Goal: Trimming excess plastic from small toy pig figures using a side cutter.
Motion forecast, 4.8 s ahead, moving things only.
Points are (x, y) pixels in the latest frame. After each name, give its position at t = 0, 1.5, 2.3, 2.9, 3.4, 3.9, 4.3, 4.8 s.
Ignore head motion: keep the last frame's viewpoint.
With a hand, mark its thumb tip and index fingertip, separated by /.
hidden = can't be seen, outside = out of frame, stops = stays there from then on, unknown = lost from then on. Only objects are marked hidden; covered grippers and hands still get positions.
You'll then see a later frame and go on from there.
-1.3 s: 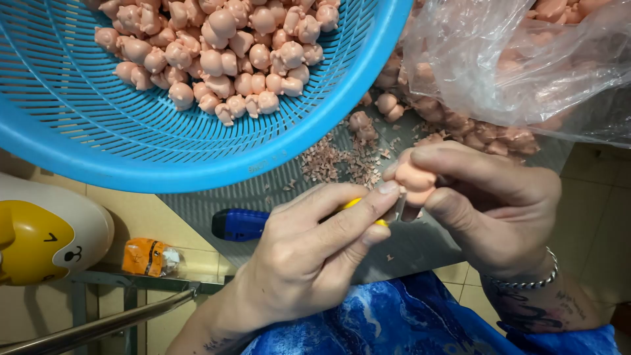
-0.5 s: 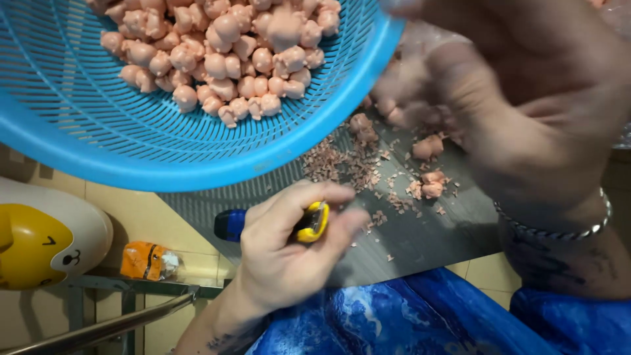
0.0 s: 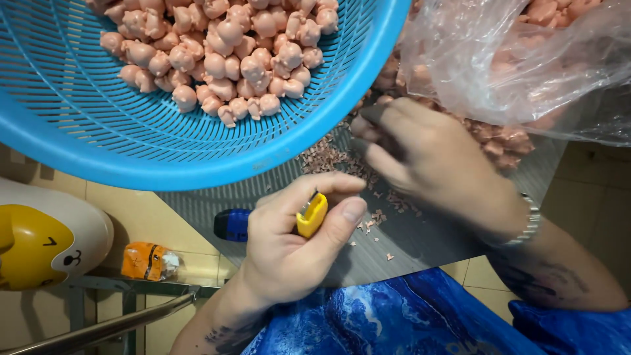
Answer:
yellow utility knife: (312, 214) (379, 210) (375, 209) (374, 213) (373, 214) (373, 214) (372, 214) (368, 212)
pink toy pig: (363, 126) (409, 183) (406, 179) (404, 186) stops
left hand: (356, 211)/(356, 186) (377, 226)/(383, 182) (378, 227)/(373, 169) (374, 232)/(375, 173) (369, 235)/(375, 182) (368, 236)/(378, 184) (368, 235)/(377, 182) (361, 232)/(374, 184)
right hand: (369, 147)/(381, 135) (399, 211)/(406, 167) (412, 220)/(402, 150) (409, 220)/(400, 151) (403, 217)/(395, 155) (404, 217)/(394, 156) (402, 214)/(394, 158) (404, 215)/(392, 160)

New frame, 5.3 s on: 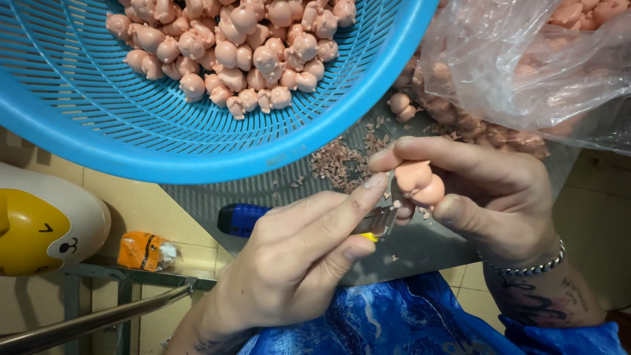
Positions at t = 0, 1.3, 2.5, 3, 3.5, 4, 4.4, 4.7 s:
yellow utility knife: (375, 226) (383, 220) (324, 209) (344, 196) (391, 219) (390, 225) (395, 228) (403, 227)
pink toy pig: (402, 106) (402, 106) hidden (395, 155) (430, 189) (433, 198) (435, 200) (438, 198)
left hand: (371, 245)/(379, 187) (382, 241)/(382, 182) (352, 230)/(344, 169) (358, 217)/(355, 159) (395, 238)/(393, 179) (393, 243)/(397, 185) (396, 245)/(403, 187) (405, 243)/(406, 187)
right hand: (436, 210)/(411, 144) (416, 217)/(401, 154) (386, 121)/(411, 108) (396, 195)/(399, 132) (422, 223)/(438, 160) (422, 230)/(438, 177) (430, 230)/(443, 181) (430, 225)/(447, 181)

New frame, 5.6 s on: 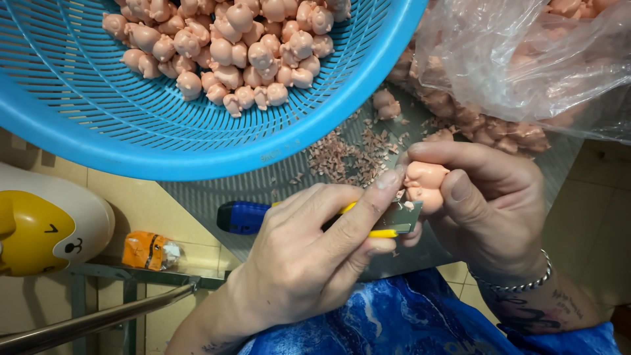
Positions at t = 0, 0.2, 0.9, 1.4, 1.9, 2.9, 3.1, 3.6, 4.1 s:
yellow utility knife: (390, 222) (391, 224) (390, 230) (386, 230) (382, 228) (353, 215) (352, 216) (335, 190) (393, 218)
pink toy pig: (425, 186) (426, 188) (423, 195) (419, 199) (416, 202) hidden hidden hidden hidden
pink toy pig: hidden hidden hidden hidden hidden hidden hidden (389, 138) (432, 179)
left hand: (389, 239)/(393, 179) (385, 241)/(393, 183) (387, 249)/(397, 189) (381, 250)/(393, 192) (375, 250)/(393, 195) (351, 235)/(362, 183) (350, 238)/(361, 185) (342, 211)/(338, 148) (397, 238)/(392, 177)
right hand: (448, 186)/(424, 152) (451, 187)/(424, 154) (446, 189)/(418, 159) (438, 192)/(413, 163) (431, 199)/(408, 176) (408, 104)/(396, 80) (356, 101)/(362, 54) (397, 162)/(386, 112) (422, 216)/(430, 155)

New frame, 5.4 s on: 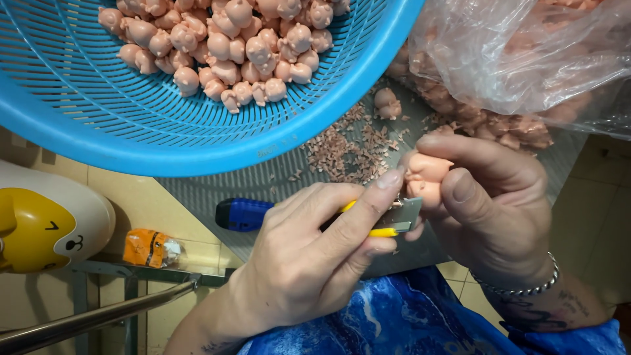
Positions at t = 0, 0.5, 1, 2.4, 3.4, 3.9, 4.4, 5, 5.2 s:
yellow utility knife: (390, 220) (391, 225) (388, 228) (375, 225) (334, 210) (351, 212) (368, 216) stops
pink toy pig: (427, 178) (426, 190) (423, 197) (412, 193) hidden hidden hidden hidden hidden
pink toy pig: (387, 104) (387, 104) (387, 104) (387, 104) (395, 152) (411, 178) (415, 189) (416, 185) (415, 180)
left hand: (389, 239)/(393, 178) (391, 241)/(395, 183) (384, 249)/(391, 184) (369, 250)/(385, 185) (352, 233)/(347, 154) (367, 235)/(358, 164) (374, 239)/(372, 175) (370, 239)/(367, 182) (373, 241)/(372, 182)
right hand: (455, 188)/(434, 142) (459, 190)/(422, 156) (450, 194)/(416, 163) (439, 187)/(405, 161) (399, 169)/(378, 137) (413, 200)/(416, 140) (413, 223)/(416, 160) (409, 221)/(418, 161) (425, 195)/(426, 142)

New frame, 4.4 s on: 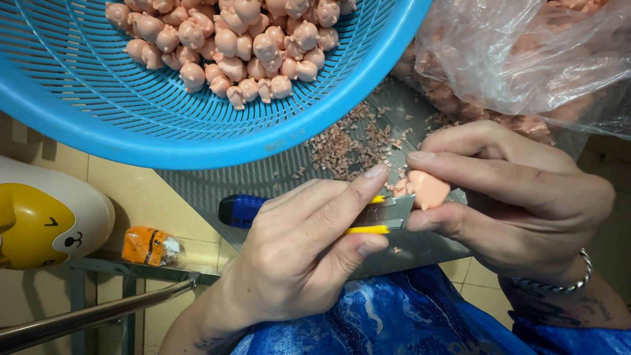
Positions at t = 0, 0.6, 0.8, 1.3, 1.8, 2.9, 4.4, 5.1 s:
yellow utility knife: (377, 215) (372, 218) (377, 218) (386, 220) (386, 228) (380, 229) (362, 202) (369, 198)
pink toy pig: (424, 188) (425, 185) (424, 179) (425, 188) (421, 198) (416, 202) hidden hidden
pink toy pig: hidden hidden hidden hidden hidden hidden (402, 112) (415, 74)
left hand: (382, 239)/(381, 174) (379, 239)/(376, 180) (381, 240)/(381, 181) (386, 240)/(392, 182) (383, 247)/(394, 186) (372, 249)/(391, 196) (368, 225)/(371, 169) (374, 220)/(377, 164)
right hand: (420, 223)/(425, 159) (416, 220)/(427, 160) (433, 194)/(434, 141) (446, 189)/(420, 158) (438, 205)/(410, 173) (431, 204)/(405, 181) (412, 130)/(408, 67) (421, 90)/(406, 45)

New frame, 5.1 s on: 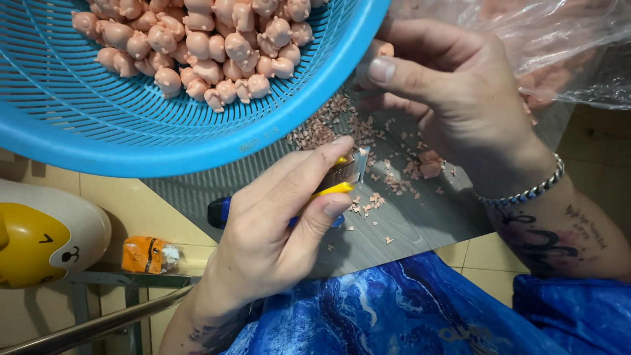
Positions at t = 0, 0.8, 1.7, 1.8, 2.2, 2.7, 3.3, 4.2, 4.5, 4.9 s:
yellow utility knife: (339, 177) (348, 177) (356, 188) (358, 189) (358, 197) (355, 197) (352, 200) (317, 178) (318, 173) (342, 179)
pink toy pig: (378, 57) (382, 142) (390, 148) (392, 151) (389, 158) (386, 162) (384, 167) (318, 63) (293, 23) (293, 23)
pink toy pig: (430, 164) (430, 164) (430, 164) (430, 164) (430, 164) (430, 164) (430, 164) (430, 164) (428, 161) (394, 155)
left hand: (346, 199)/(344, 145) (354, 200)/(347, 142) (357, 209)/(358, 149) (357, 210)/(357, 150) (360, 216)/(359, 154) (353, 219)/(355, 155) (349, 222)/(359, 163) (326, 200)/(328, 145) (327, 196)/(329, 143) (353, 201)/(350, 143)
right hand: (384, 72)/(368, 31) (379, 178)/(378, 121) (422, 144)/(388, 113) (424, 146)/(389, 117) (420, 153)/(384, 124) (412, 158)/(383, 130) (405, 166)/(377, 137) (399, 99)/(386, 53) (437, 182)/(434, 138) (405, 177)/(391, 145)

